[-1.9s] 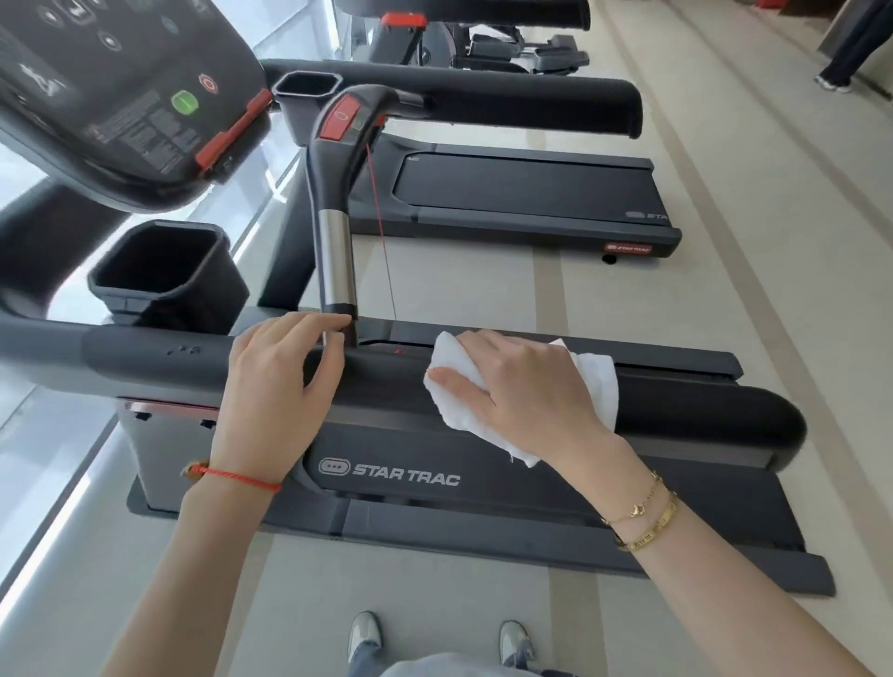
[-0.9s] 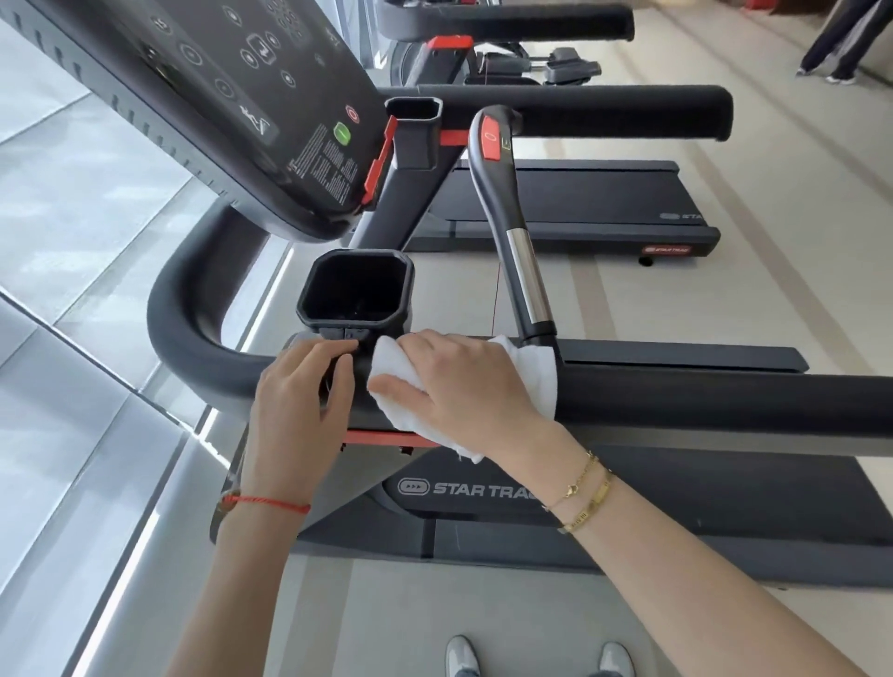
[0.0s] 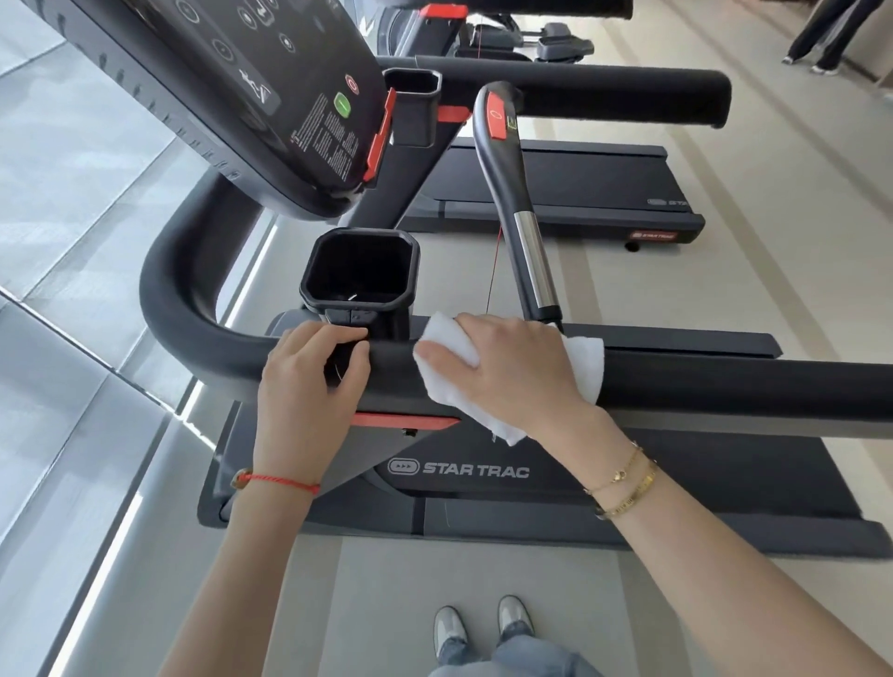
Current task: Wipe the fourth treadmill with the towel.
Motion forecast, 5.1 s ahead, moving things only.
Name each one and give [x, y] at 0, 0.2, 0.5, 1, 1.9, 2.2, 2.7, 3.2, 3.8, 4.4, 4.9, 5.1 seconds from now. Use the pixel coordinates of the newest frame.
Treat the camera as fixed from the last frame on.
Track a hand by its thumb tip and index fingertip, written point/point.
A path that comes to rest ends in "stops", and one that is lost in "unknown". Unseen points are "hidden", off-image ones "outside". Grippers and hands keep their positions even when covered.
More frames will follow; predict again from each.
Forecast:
white towel: [502, 374] [463, 374] [542, 379] [524, 384] [762, 392] [860, 397] outside outside outside outside outside outside
left hand: [357, 345]/[364, 334] [357, 346]/[363, 335] [356, 346]/[363, 335] [362, 348]/[376, 337] [630, 344]/[633, 346] [711, 354]/[712, 357] [784, 357]/[782, 363] [845, 363]/[850, 367] [857, 365]/[859, 375] [861, 363]/[851, 374] [861, 366]/[857, 371] [852, 376]/[841, 369]
right hand: [422, 343]/[466, 359] [381, 356]/[425, 354] [470, 343]/[512, 360] [451, 373]/[468, 342] [694, 361]/[725, 379] [798, 365]/[822, 388] [872, 366]/[892, 390] outside outside outside outside outside

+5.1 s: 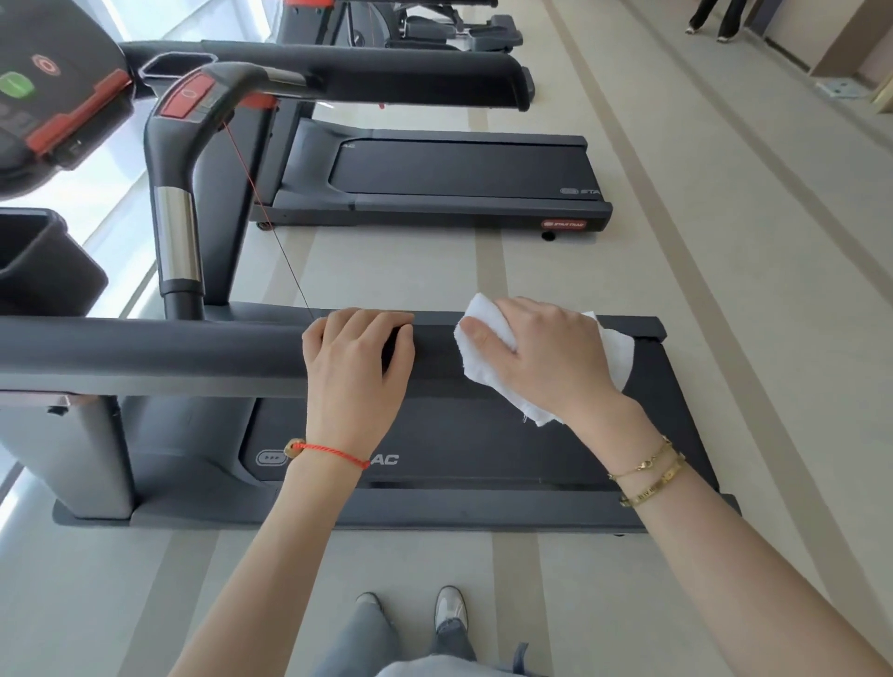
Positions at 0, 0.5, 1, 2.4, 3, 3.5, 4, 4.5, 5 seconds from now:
white towel: [533, 356] [391, 348] [210, 341] outside outside [39, 227] [22, 226] [54, 246] [68, 257]
left hand: [399, 330]/[410, 324] [263, 332]/[276, 320] [86, 315]/[111, 314] outside outside outside outside outside outside
right hand: [471, 319]/[502, 339] [314, 314]/[363, 334] [124, 307]/[195, 323] outside outside outside/[22, 203] outside/[4, 206] [5, 209]/[46, 213] [21, 210]/[79, 215]

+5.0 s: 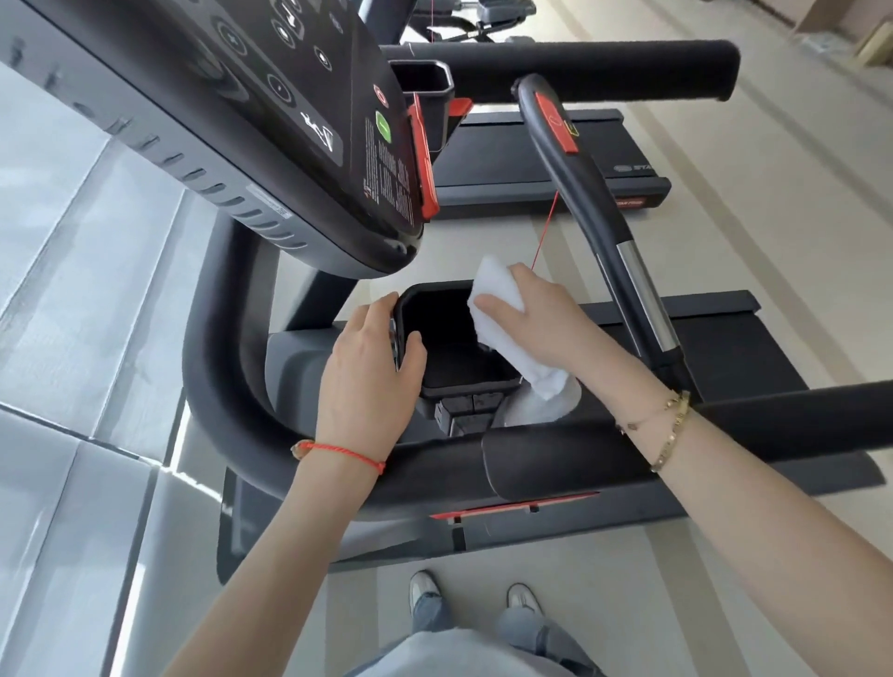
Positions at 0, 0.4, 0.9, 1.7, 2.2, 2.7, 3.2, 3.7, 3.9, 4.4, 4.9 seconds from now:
white towel: [519, 339] [531, 346] [500, 378] [486, 385] [533, 360] [520, 340] [520, 326] [515, 323] [473, 296] [472, 303] [457, 303]
left hand: [413, 329]/[393, 288] [410, 328]/[393, 290] [395, 340]/[396, 309] [397, 355]/[398, 319] [415, 350]/[395, 303] [417, 347]/[395, 296] [417, 344]/[395, 294] [416, 341]/[400, 296] stops
right hand: [475, 293]/[497, 286] [510, 322]/[499, 274] [421, 401]/[454, 394] [456, 408]/[474, 394] [525, 354]/[507, 327] [479, 299]/[496, 248] [472, 286]/[491, 270] [475, 294]/[480, 265] [435, 292]/[442, 269] [429, 294]/[419, 270] [421, 297]/[413, 278]

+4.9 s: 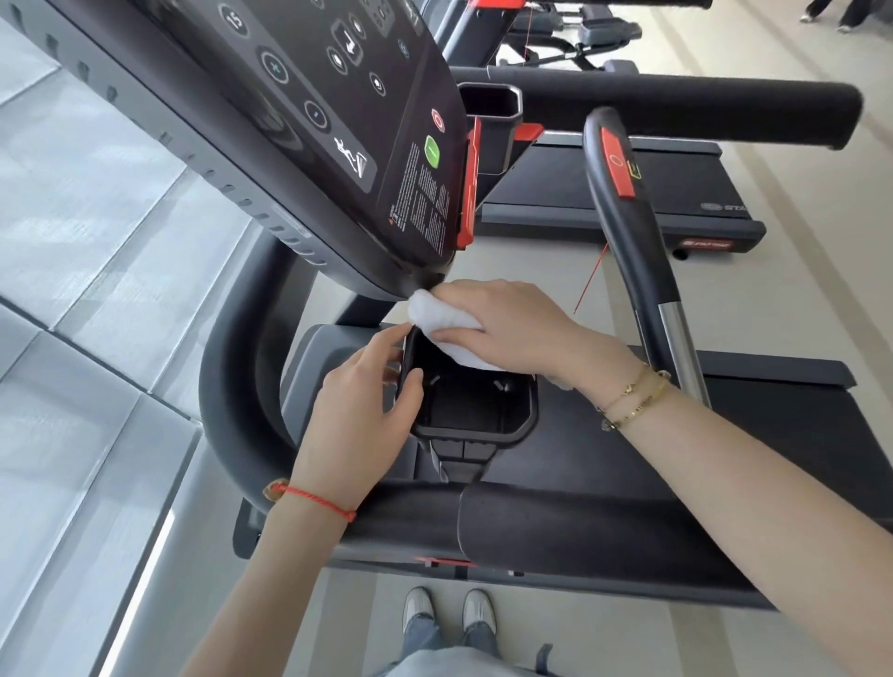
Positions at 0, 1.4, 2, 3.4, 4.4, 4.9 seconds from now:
white towel: [472, 338] [530, 411] [500, 429] [547, 379] [511, 362] [525, 378]
right hand: [434, 326]/[432, 305] [522, 401]/[496, 349] [470, 473]/[480, 435] [492, 344]/[503, 329] [464, 338]/[467, 308] [482, 335]/[492, 304]

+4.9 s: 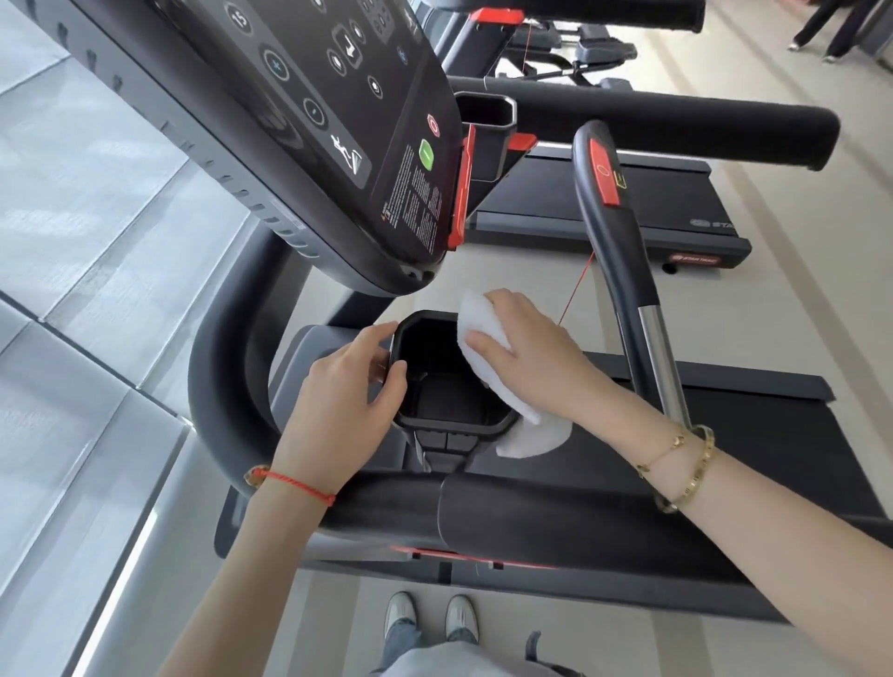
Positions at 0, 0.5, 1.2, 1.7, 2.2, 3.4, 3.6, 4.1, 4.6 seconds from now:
white towel: [509, 374] [514, 397] [519, 380] [499, 402] [431, 423] [490, 408] [527, 364] [495, 350] [471, 334]
left hand: [400, 362]/[402, 325] [405, 362]/[403, 324] [403, 366]/[401, 328] [389, 367]/[403, 327] [351, 357]/[379, 334] [402, 364]/[396, 306] [405, 358]/[396, 303] [406, 351]/[403, 305] [408, 349]/[406, 304]
right hand: [469, 330]/[480, 302] [480, 355]/[508, 330] [475, 334]/[497, 316] [481, 396]/[461, 336] [358, 375]/[406, 399] [457, 439]/[460, 406] [498, 359]/[499, 314] [455, 332]/[465, 319] [431, 325]/[459, 319]

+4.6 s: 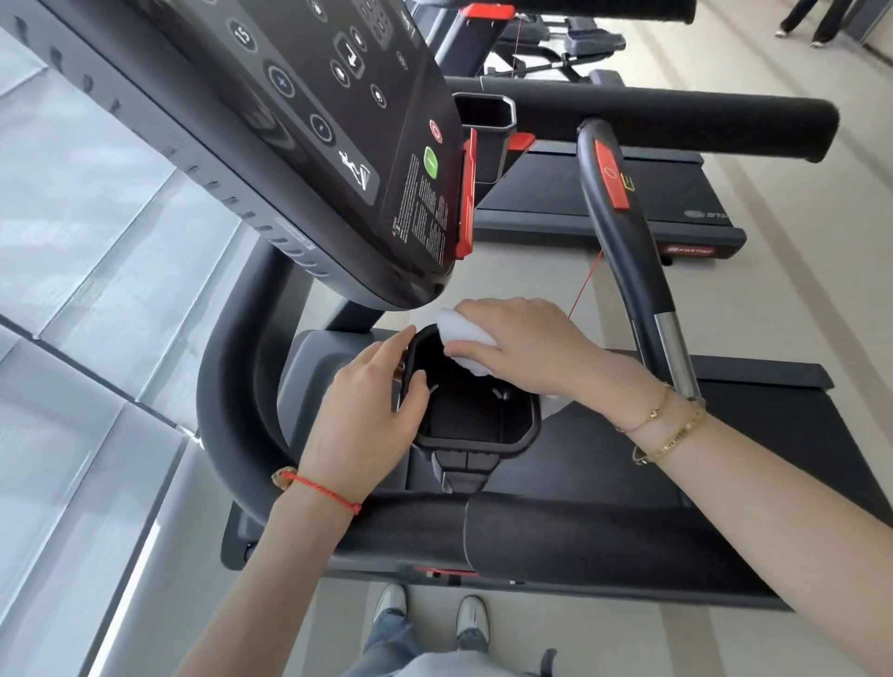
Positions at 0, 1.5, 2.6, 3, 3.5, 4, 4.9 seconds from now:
white towel: [486, 349] [498, 440] [490, 348] [514, 359] [543, 396] [538, 395] [534, 435]
right hand: [445, 342]/[472, 333] [460, 479]/[460, 442] [442, 340]/[458, 325] [459, 345]/[490, 333] [485, 352]/[514, 344] [492, 361]/[503, 338] [493, 477]/[485, 417]

